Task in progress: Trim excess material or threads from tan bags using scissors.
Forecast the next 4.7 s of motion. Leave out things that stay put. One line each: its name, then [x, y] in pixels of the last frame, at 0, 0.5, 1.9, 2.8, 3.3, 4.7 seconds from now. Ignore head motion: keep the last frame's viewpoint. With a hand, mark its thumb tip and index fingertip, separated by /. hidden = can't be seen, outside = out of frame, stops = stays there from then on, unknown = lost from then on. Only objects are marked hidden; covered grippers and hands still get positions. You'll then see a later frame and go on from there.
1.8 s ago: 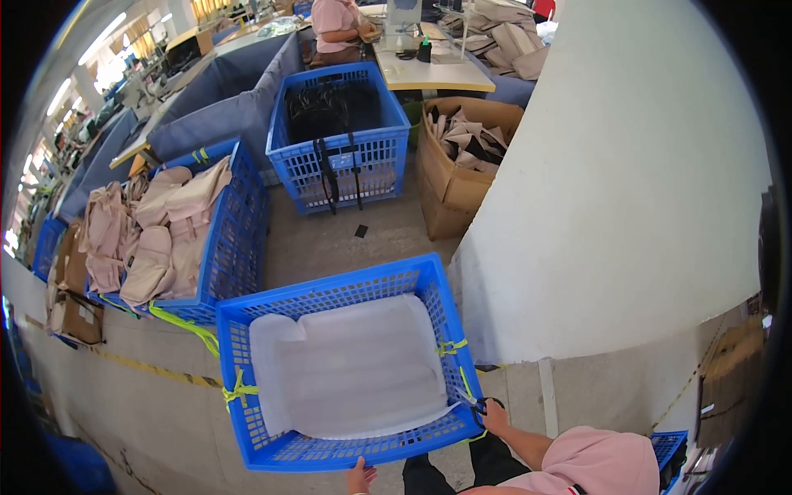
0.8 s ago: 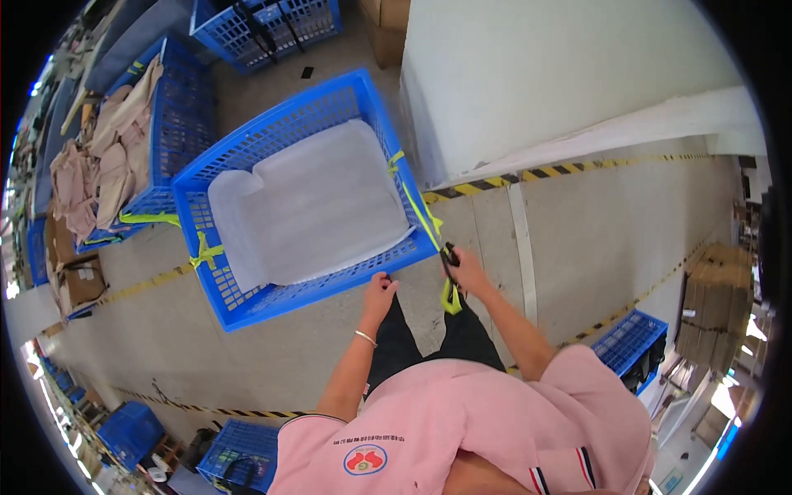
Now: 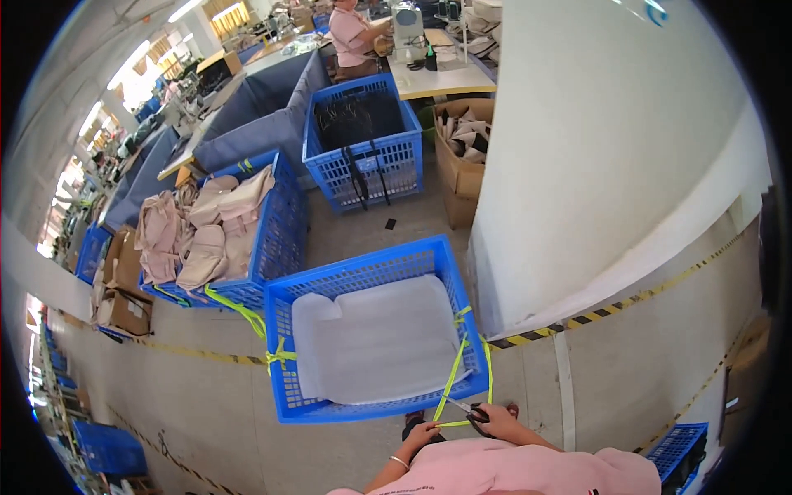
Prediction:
black-handled scissors: [473, 412] hidden [544, 415] [542, 465] [539, 488] [713, 342]
blue crate with neon green straps: [374, 337] [364, 332] [379, 331] [380, 276] stops
left hand: [440, 430]/[441, 425] [362, 457]/[365, 461] [358, 427]/[358, 427] [378, 365]/[379, 366] [431, 360]/[430, 358] [653, 267]/[649, 269]
right hand: [472, 423]/[479, 418] [470, 359]/[472, 356] [554, 426]/[556, 417] [535, 456]/[540, 450] [534, 489]/[537, 489] [712, 345]/[714, 344]

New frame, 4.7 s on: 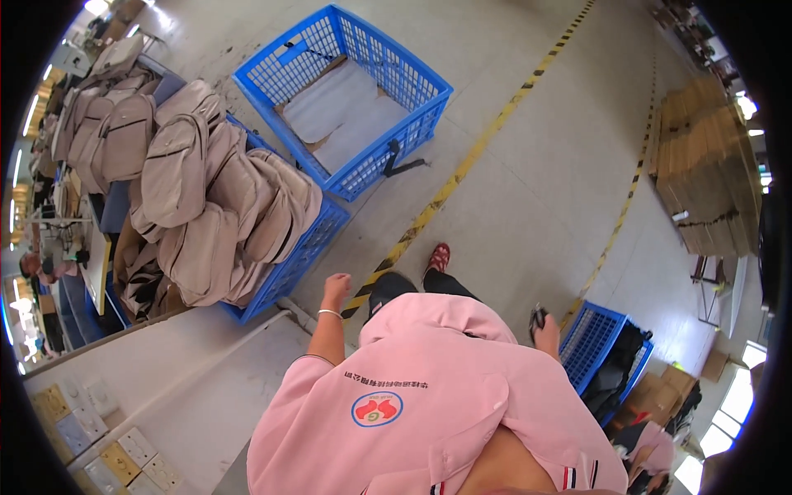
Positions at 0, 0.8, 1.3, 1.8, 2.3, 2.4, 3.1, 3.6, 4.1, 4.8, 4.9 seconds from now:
black-handled scissors: [537, 319] [586, 155] [557, 34] [325, 14] outside outside outside outside [166, 46] [106, 132] [108, 117]
tan bag with black zippers: hidden hidden hidden hidden [102, 139] [102, 139] [102, 139] [102, 139] [102, 139] [102, 139] [103, 120]
left hand: [350, 273]/[350, 273] [432, 127]/[431, 132] [462, 114]/[461, 121] [403, 67]/[406, 72] [383, 40]/[388, 39] [382, 37]/[387, 36] [314, 23]/[317, 26] outside [190, 6]/[189, 7] [164, 19]/[162, 22] [159, 29]/[157, 34]
right hand: [534, 327]/[541, 322] [590, 164]/[593, 163] [558, 39]/[556, 35] [332, 14]/[328, 14] outside outside outside outside [172, 38]/[170, 39] [112, 126]/[107, 129] [113, 109]/[108, 114]

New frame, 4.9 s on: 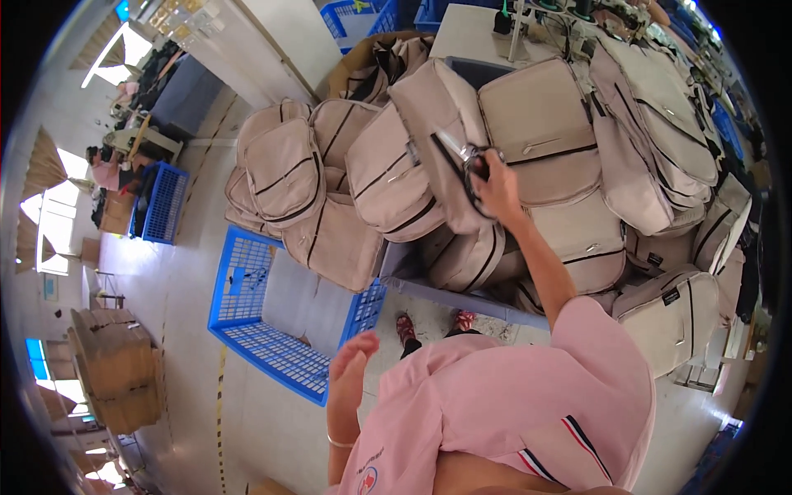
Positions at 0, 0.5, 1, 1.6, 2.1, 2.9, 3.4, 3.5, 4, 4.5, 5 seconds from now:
black-handled scissors: [468, 158] [408, 311] [357, 347] [452, 279] [449, 275] [524, 288] [482, 323] [483, 314] [481, 307] [481, 305] [482, 299]
tan bag with black zippers: [445, 142] [456, 237] [405, 254] [374, 238] [366, 227] [424, 257] [420, 254] stops
left hand: [366, 353]/[372, 343] [414, 260]/[414, 240] [377, 292]/[373, 264] [334, 272]/[335, 261] [316, 251]/[317, 238] [361, 254]/[370, 249] stops
right hand: [475, 178]/[483, 164] [431, 321]/[432, 305] [379, 354]/[378, 340] [432, 284]/[449, 279] [431, 283]/[450, 285] [504, 285]/[507, 286] [460, 330]/[491, 334] [460, 321]/[493, 328] [460, 313]/[485, 325] [464, 310]/[487, 322] [468, 295]/[481, 315]

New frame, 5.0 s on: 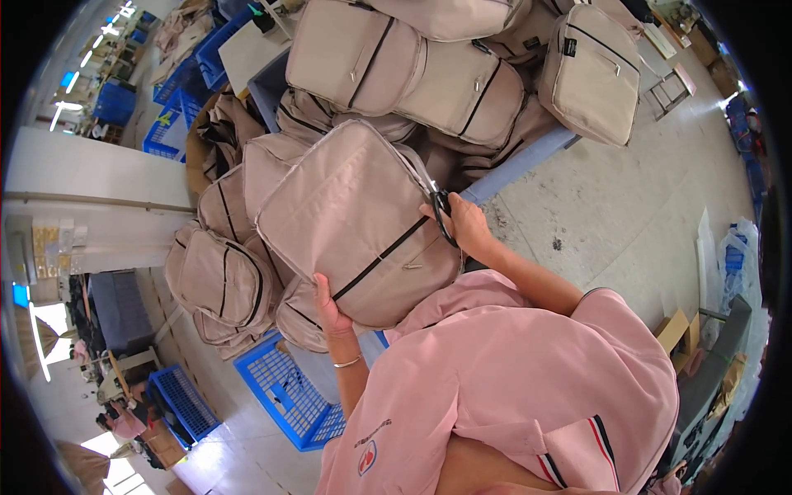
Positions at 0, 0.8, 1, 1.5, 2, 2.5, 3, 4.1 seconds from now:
black-handled scissors: [438, 202] [468, 178] [428, 189] [423, 207] [406, 211] [411, 211] [401, 210] [390, 203]
tan bag with black zippers: [359, 225] [327, 254] [346, 243] [352, 247] [339, 248] stops
left hand: [317, 275]/[328, 261] [269, 245]/[271, 236] [332, 197]/[330, 194] [326, 195]/[322, 195] [322, 194]/[320, 197] [325, 194]/[322, 195] [329, 191]/[325, 192] [330, 189]/[328, 189]
right hand: [423, 210]/[452, 214] [440, 194]/[449, 180] [418, 206]/[435, 191] [424, 223]/[444, 196] [416, 233]/[431, 205] [415, 231]/[431, 203] [408, 231]/[424, 206] [391, 225]/[416, 202]

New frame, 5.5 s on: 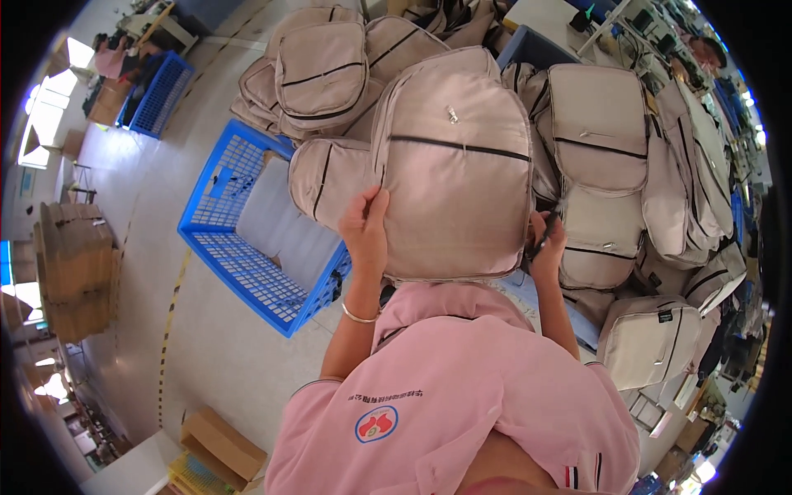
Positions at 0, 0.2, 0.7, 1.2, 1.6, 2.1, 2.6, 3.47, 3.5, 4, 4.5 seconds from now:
black-handled scissors: [544, 233] [583, 214] [531, 220] [496, 163] [506, 211] [485, 199] [481, 201] [487, 249] [485, 254] [431, 322] [505, 245]
tan bag with black zippers: [453, 176] [447, 135] [438, 168] [436, 176] [424, 175] [421, 174] [416, 175] [404, 197] [403, 202] [402, 202] [358, 133]
left hand: [382, 195]/[379, 190] [377, 174]/[375, 167] [419, 178]/[422, 167] [418, 192]/[398, 174] [407, 196]/[398, 174] [405, 197]/[400, 179] [406, 196]/[400, 185] [346, 158]/[360, 159] [347, 157]/[361, 158] [295, 139]/[311, 138] [259, 94]/[275, 83]
right hand: [535, 215]/[537, 221] [569, 209]/[559, 209] [528, 214]/[519, 212] [480, 178]/[488, 175] [489, 226]/[515, 221] [470, 226]/[505, 217] [466, 222]/[502, 221] [470, 257]/[486, 255] [470, 261]/[485, 257] [441, 312]/[450, 301] [494, 254]/[495, 242]

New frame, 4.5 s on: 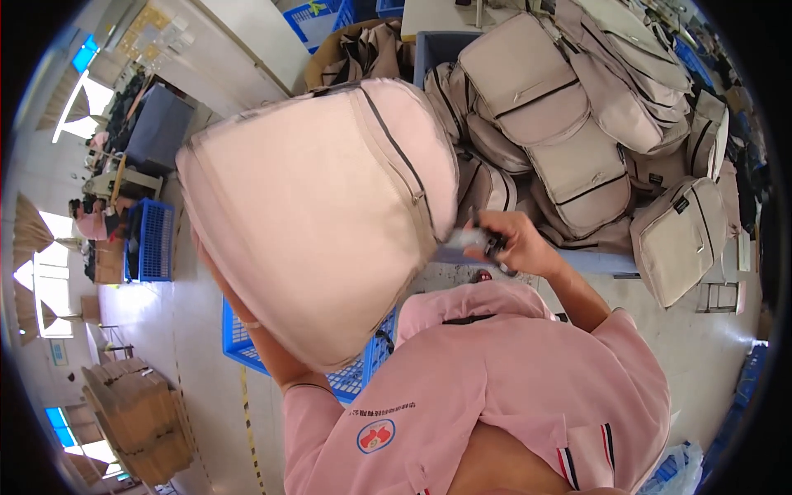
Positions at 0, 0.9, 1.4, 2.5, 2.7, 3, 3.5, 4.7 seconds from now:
black-handled scissors: [483, 240] [478, 192] [488, 170] [485, 228] [490, 229] [498, 222] [546, 202] [473, 271]
tan bag with black zippers: [319, 217] [398, 216] [413, 216] [413, 228] [416, 228] [428, 227] [431, 219] [290, 276]
left hand: [231, 225]/[240, 210] [380, 230]/[387, 228] [408, 236]/[414, 230] [421, 254]/[427, 245] [425, 254]/[431, 245] [437, 258]/[442, 249] [426, 252]/[431, 244] [329, 278]/[338, 287]
right hand: [477, 253]/[473, 243] [458, 202]/[467, 198] [475, 193]/[497, 186] [482, 260]/[513, 242] [484, 258]/[517, 246] [491, 251]/[522, 232] [534, 203]/[528, 218] [460, 275]/[468, 283]

